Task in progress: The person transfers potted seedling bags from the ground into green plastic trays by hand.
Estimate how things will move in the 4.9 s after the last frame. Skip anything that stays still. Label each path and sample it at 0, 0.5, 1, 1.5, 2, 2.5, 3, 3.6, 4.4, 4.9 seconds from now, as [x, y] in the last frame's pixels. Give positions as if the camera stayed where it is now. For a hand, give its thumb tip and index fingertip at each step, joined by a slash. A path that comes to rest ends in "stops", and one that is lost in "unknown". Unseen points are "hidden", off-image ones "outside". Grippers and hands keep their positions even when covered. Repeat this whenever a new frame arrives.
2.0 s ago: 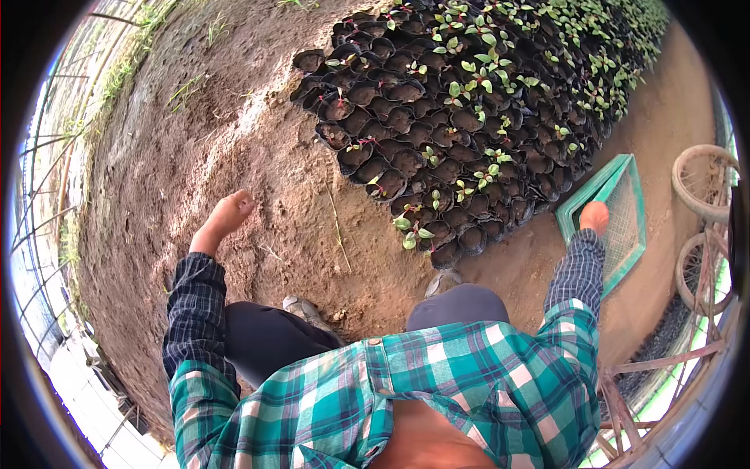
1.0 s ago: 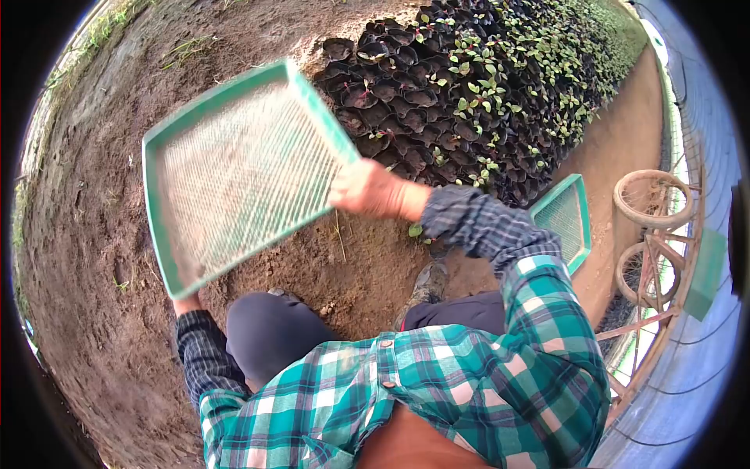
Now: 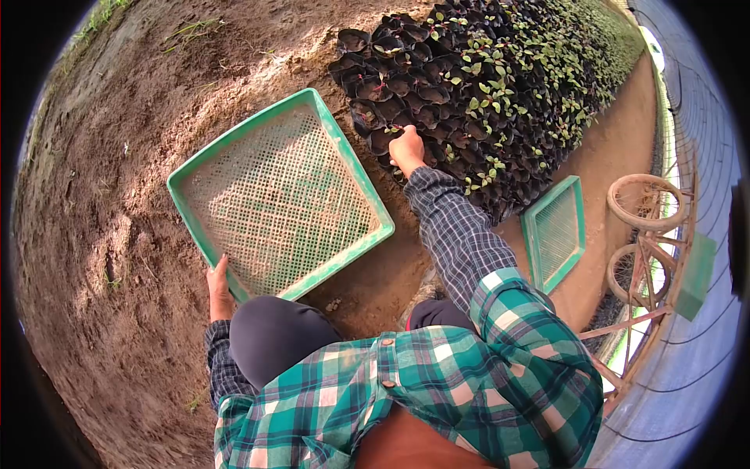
green plastic mesh tray: [279, 199] [278, 192] [287, 178] stops
bunch of black seedling bags: [396, 138] [396, 134] [287, 223] [281, 253] stops
bunch of black seedling bags: hidden hidden hidden hidden hidden [360, 87] [360, 87] [360, 87] [354, 84] [240, 220]
left hand: [224, 256]/[226, 256] [225, 247]/[229, 250] [213, 233]/[229, 229] [217, 234]/[231, 233] [217, 233]/[234, 237] [216, 232]/[237, 243] [217, 231]/[237, 242] [216, 230]/[236, 241] [220, 229]/[236, 241] [215, 233]/[231, 228]
right hand: [398, 140]/[405, 133] [401, 137]/[405, 137] [294, 224]/[291, 223] [321, 183]/[318, 178] [355, 87]/[346, 88] [522, 449]/[516, 458] [595, 389]/[608, 357] [399, 98]/[380, 89] [373, 83]/[368, 79] [244, 226]/[245, 224]

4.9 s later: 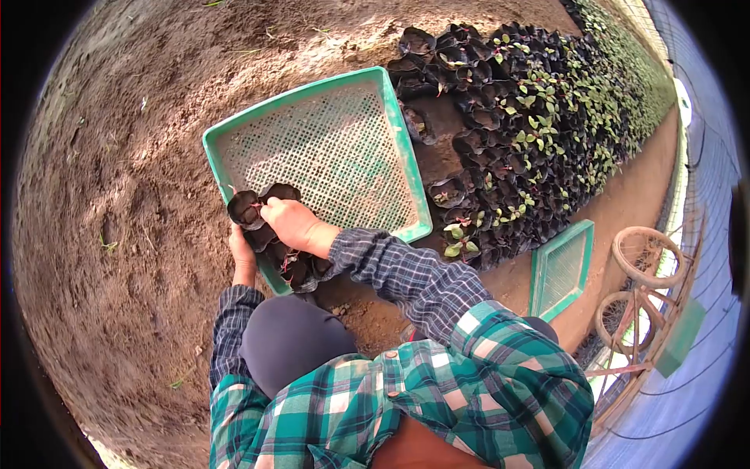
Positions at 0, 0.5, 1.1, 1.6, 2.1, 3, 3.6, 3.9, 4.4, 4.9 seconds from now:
bunch of black seedling bags: [411, 61] [411, 61] [411, 61] [413, 59] [416, 68] [292, 94] [253, 154] stops
left hand: [231, 218]/[248, 213] [232, 220]/[246, 215] [232, 222]/[246, 218] [232, 223]/[247, 220] [232, 224]/[248, 220] [235, 221]/[249, 228] [232, 220]/[244, 216] [230, 219]/[244, 216] [232, 218]/[246, 222] [244, 157]/[239, 153]
right hand: [269, 220]/[269, 217] [450, 92]/[450, 90] [428, 83]/[434, 81] [431, 68]/[420, 53] [422, 66]/[416, 64] [298, 92]/[296, 90] [359, 128]/[360, 124] [494, 144]/[496, 141] [483, 145]/[487, 143] [482, 141]/[486, 137]

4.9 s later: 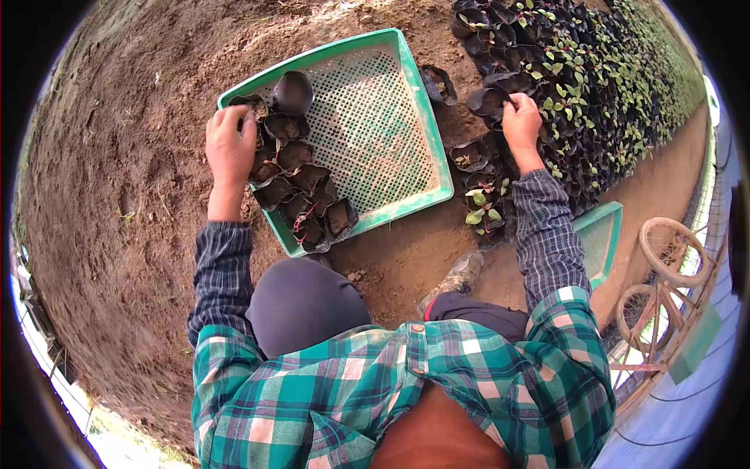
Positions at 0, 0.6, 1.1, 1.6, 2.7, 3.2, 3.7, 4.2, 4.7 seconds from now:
bunch of black seedling bags: [499, 98] [352, 183] stops
bunch of black seedling bags: hidden [482, 153] [482, 153] [479, 154] [465, 136] [472, 139] [475, 141] [473, 140] [470, 137]
left hand: [252, 115]/[246, 112] [288, 114]/[276, 97] [270, 119]/[271, 108] [246, 192]/[243, 201] [248, 193]/[241, 194] stops
right hand: [507, 103]/[511, 99] [361, 195]/[360, 190] [530, 155]/[529, 153] [490, 161]/[496, 154] [476, 129]/[471, 131] [493, 119]/[484, 123] [512, 133]/[509, 133] [478, 142]/[484, 138] [474, 147]/[478, 142]

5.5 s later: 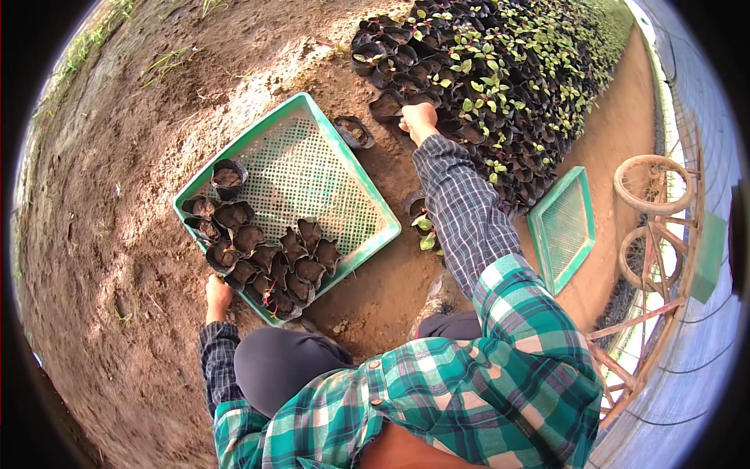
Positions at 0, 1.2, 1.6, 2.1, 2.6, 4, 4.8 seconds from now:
bunch of black seedling bags: [401, 108] [302, 155] [276, 207] stops
right hand: [405, 107]/[406, 115] [300, 160]/[296, 156] [250, 176]/[250, 169] [206, 182]/[212, 183] [233, 193]/[236, 193] [476, 224]/[483, 220] [478, 230]/[478, 232]

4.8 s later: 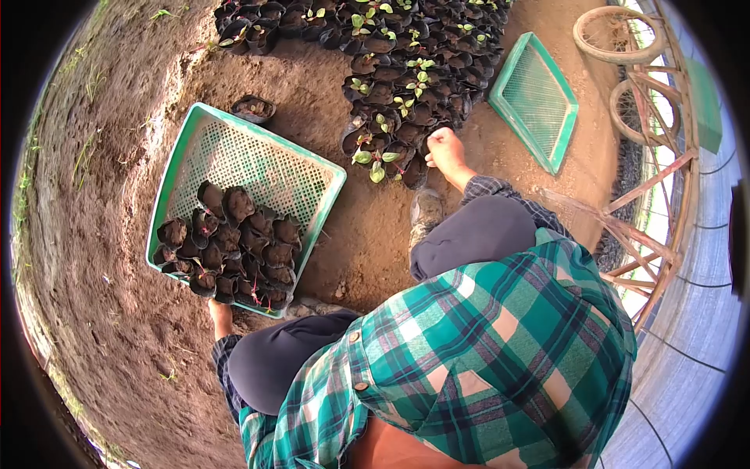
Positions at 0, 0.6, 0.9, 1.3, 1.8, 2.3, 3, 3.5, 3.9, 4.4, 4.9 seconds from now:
bunch of black seedling bags: [422, 138] [418, 135] [428, 128] [330, 74] [182, 187] stops
bunch of black seedling bags: hidden hidden hidden hidden hidden hidden hidden [448, 109] [446, 110] [443, 107] [324, 125]
left hand: [225, 285]/[221, 287] [225, 285]/[221, 285] [226, 293]/[219, 296] [225, 292]/[217, 298] [226, 292]/[219, 300] [214, 311]/[212, 312] [481, 217]/[463, 183] [484, 295]/[464, 258] [324, 277]/[314, 261] [331, 298]/[314, 283] [334, 311]/[318, 297]
right hand: [429, 137]/[431, 140] [421, 129]/[428, 116] [429, 125]/[430, 121] [341, 65]/[334, 60] [175, 203]/[175, 204] [260, 128]/[252, 126] [411, 99]/[408, 94] [473, 103]/[472, 97] [447, 100]/[458, 93] [447, 100]/[452, 99] [334, 118]/[329, 118]

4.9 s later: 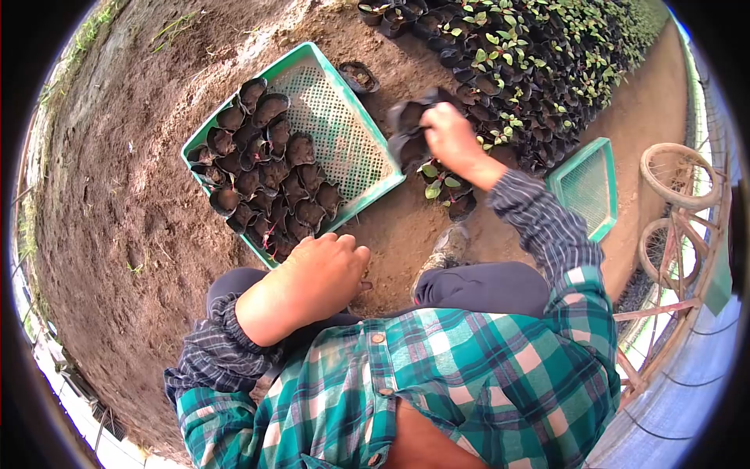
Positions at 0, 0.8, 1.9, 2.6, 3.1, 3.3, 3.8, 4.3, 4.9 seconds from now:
bunch of black seedling bags: [418, 127] [350, 173] stops
bunch of black seedling bags: hidden [550, 148] [549, 120] [331, 125] stops
left hand: [359, 284]/[351, 264] [351, 271]/[352, 245] [357, 267]/[358, 239] [337, 280]/[335, 254] [360, 260]/[353, 239] [368, 250]/[365, 228] [372, 220]/[370, 199] stops
right hand: [432, 126]/[429, 123] [505, 111]/[501, 111] [551, 125]/[553, 126] [328, 137]/[329, 134] [351, 128]/[349, 122] [454, 97]/[450, 94] [552, 133]/[553, 131] [538, 120]/[539, 116] [530, 127]/[533, 126]

